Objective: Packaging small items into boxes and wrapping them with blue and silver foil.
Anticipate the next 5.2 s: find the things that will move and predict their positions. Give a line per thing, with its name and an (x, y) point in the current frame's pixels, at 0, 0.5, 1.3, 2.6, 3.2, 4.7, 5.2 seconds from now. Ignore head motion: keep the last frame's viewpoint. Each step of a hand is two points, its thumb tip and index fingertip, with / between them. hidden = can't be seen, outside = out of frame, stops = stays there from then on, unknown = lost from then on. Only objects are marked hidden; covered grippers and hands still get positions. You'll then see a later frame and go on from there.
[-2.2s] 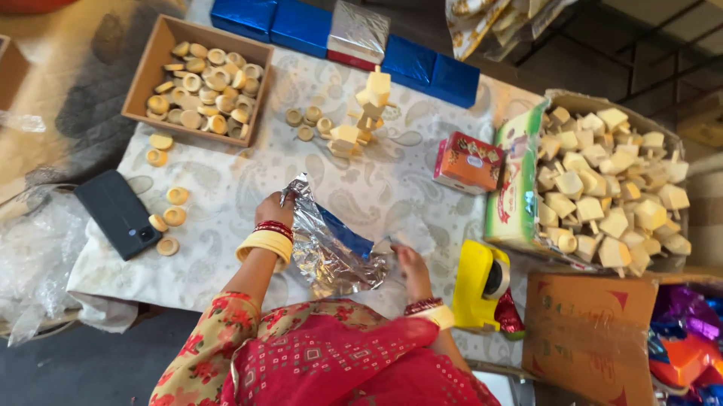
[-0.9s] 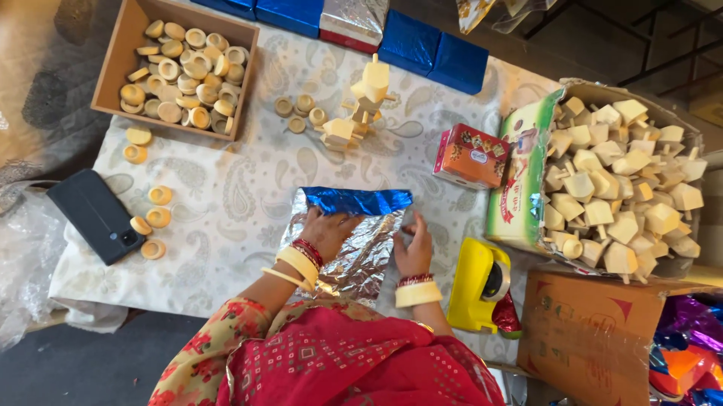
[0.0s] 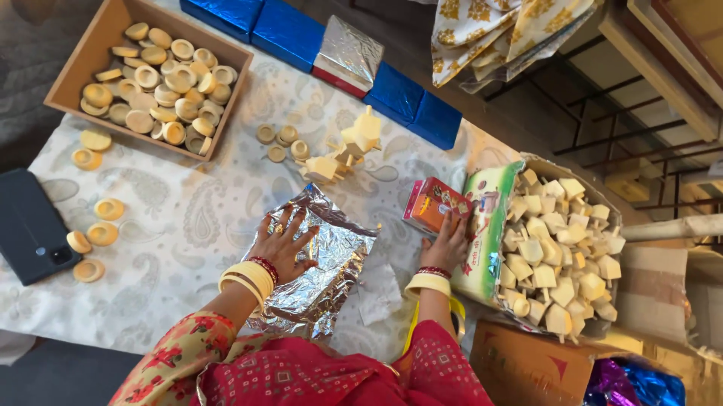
blue and silver foil sheet: (314, 262) (312, 260) (322, 249) (320, 254) (334, 255) (327, 267) (316, 259)
small orange and red printed box: (441, 208) (412, 232) (314, 255) (319, 258) (328, 253) hidden hidden
left hand: (317, 263)/(316, 225) (316, 260)/(316, 223) (274, 232)/(290, 220) (294, 284)/(294, 277) (310, 258)/(314, 231) (300, 259)/(304, 256) (291, 271)/(299, 263)
right hand: (424, 241)/(450, 210) (408, 266)/(427, 245) (325, 297)/(323, 278) (345, 284)/(343, 277) (297, 311)/(303, 274) (307, 299)/(299, 270) (302, 291)/(296, 273)

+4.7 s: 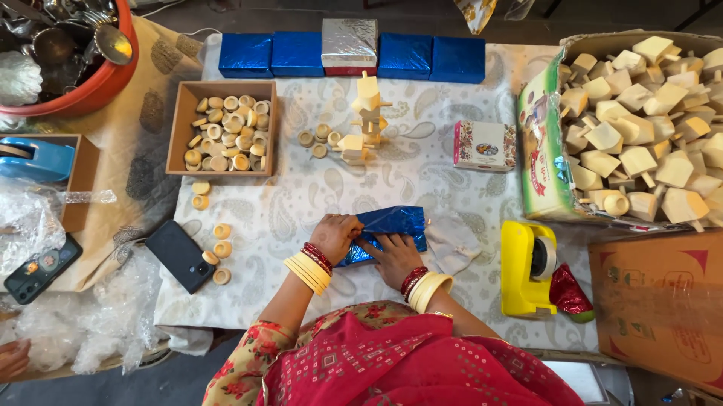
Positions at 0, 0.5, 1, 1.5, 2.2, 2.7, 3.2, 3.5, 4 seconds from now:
blue and silver foil sheet: (382, 231) (373, 228) (371, 228) (370, 229) (368, 228) (368, 221) stops
left hand: (356, 230)/(358, 227) (355, 244)/(360, 236) (359, 261)/(368, 232) (360, 262)/(368, 247) (359, 258)/(371, 242) (368, 250)/(372, 236) stops
right hand: (377, 264)/(358, 240) (372, 260)/(361, 245) (389, 252)/(382, 238) (390, 254)/(383, 245) (462, 259)/(462, 247) (549, 295)/(549, 293) (550, 291)/(551, 291) (540, 309)/(565, 299) (533, 310)/(550, 309)

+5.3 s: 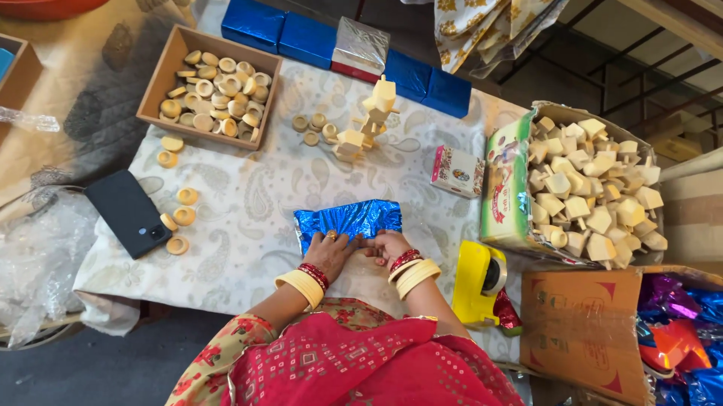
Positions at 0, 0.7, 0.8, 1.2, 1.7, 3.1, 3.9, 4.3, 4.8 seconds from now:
blue and silver foil sheet: (349, 223) (360, 227) (361, 228) (360, 233) (362, 234) (382, 262) (383, 265) (380, 265) (388, 272)
left hand: (344, 252)/(359, 235) (348, 253)/(366, 241) (346, 254)/(367, 242) (343, 267)/(354, 258) (338, 259)/(343, 231) (382, 263)/(377, 244) (383, 252)/(379, 243) (380, 251)/(377, 242) (392, 251)/(404, 244)
right hand: (375, 242)/(378, 232) (389, 268)/(386, 261) (392, 273)/(387, 266) (391, 269)/(387, 264) (380, 274)/(383, 243) (392, 256)/(394, 244) (462, 251)/(444, 235) (400, 255)/(393, 238) (386, 263)/(382, 246)

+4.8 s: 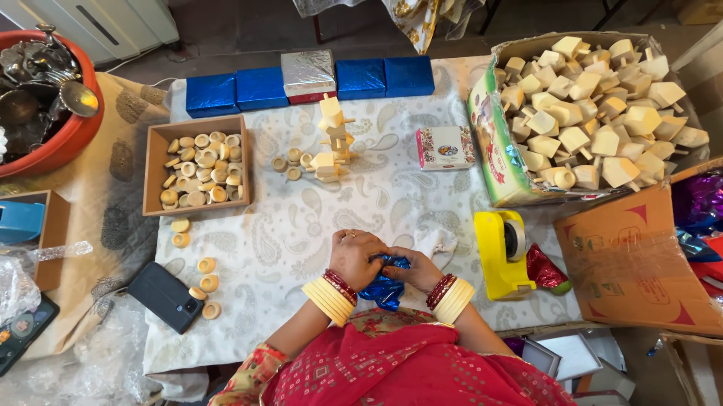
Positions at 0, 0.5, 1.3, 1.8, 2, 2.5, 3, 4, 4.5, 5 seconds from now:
left hand: (379, 260)/(387, 251) (347, 264)/(353, 248) (366, 266)/(366, 253) (369, 273)/(368, 254) (368, 270)/(368, 253) (364, 272)/(369, 261) (363, 279)/(373, 268) (378, 269)/(366, 243) (377, 277)/(367, 247) (376, 275)/(372, 249)
right hand: (385, 272)/(378, 256) (386, 269)/(380, 259) (381, 268)/(377, 253) (382, 260)/(377, 251) (383, 259)/(377, 250) (389, 283)/(385, 258) (391, 275)/(386, 271) (399, 258)/(400, 244) (387, 274)/(387, 237) (427, 256)/(428, 229)

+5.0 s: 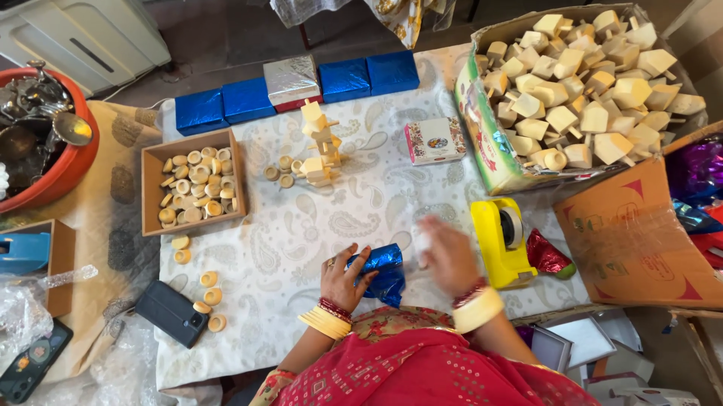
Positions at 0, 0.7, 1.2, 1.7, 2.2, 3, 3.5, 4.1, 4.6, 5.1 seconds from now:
blue and silver foil sheet: (380, 272) (371, 262) (361, 258) (362, 255) (369, 256) (369, 256) (360, 234) (369, 259) stops
left hand: (375, 273)/(368, 248) (365, 265)/(357, 247) (353, 254)/(338, 236) (352, 251)/(332, 232) (361, 255)/(338, 236) (361, 258)/(343, 238) (342, 256)/(332, 244) (364, 271)/(354, 239) (365, 270)/(360, 255) (361, 267)/(361, 253)
right hand: (424, 252)/(422, 224) (518, 262)/(521, 260) (520, 271)/(535, 258) (506, 288)/(523, 280) (396, 268)/(404, 255) (376, 251)/(400, 223) (385, 256)/(394, 229) (384, 276)/(381, 239) (379, 267)/(379, 243) (405, 244)/(408, 239)

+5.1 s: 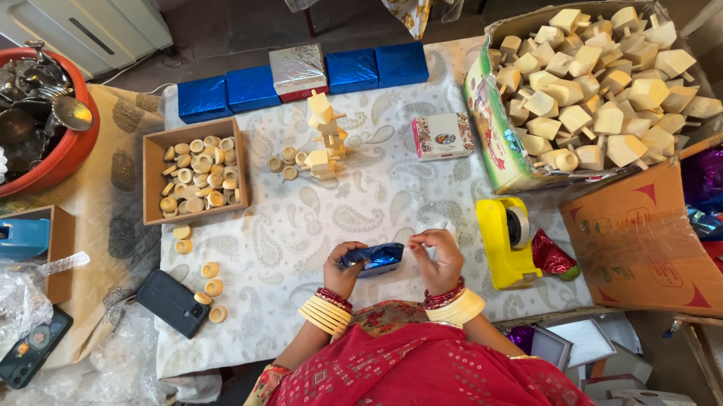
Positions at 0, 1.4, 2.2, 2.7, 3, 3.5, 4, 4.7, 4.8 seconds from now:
left hand: (364, 262)/(363, 249) (342, 238)/(348, 234) (370, 263)/(368, 255) (362, 263)/(367, 255) (362, 267)/(368, 260) (364, 272)/(369, 267) (377, 269)/(364, 238) stops
right hand: (409, 242)/(413, 237) (378, 263)/(376, 253) (378, 265)/(375, 251) (382, 282)/(378, 250) (384, 276)/(376, 253) (385, 272)/(379, 266) (385, 267)/(382, 263) (381, 263)/(376, 241) (382, 264)/(380, 234)

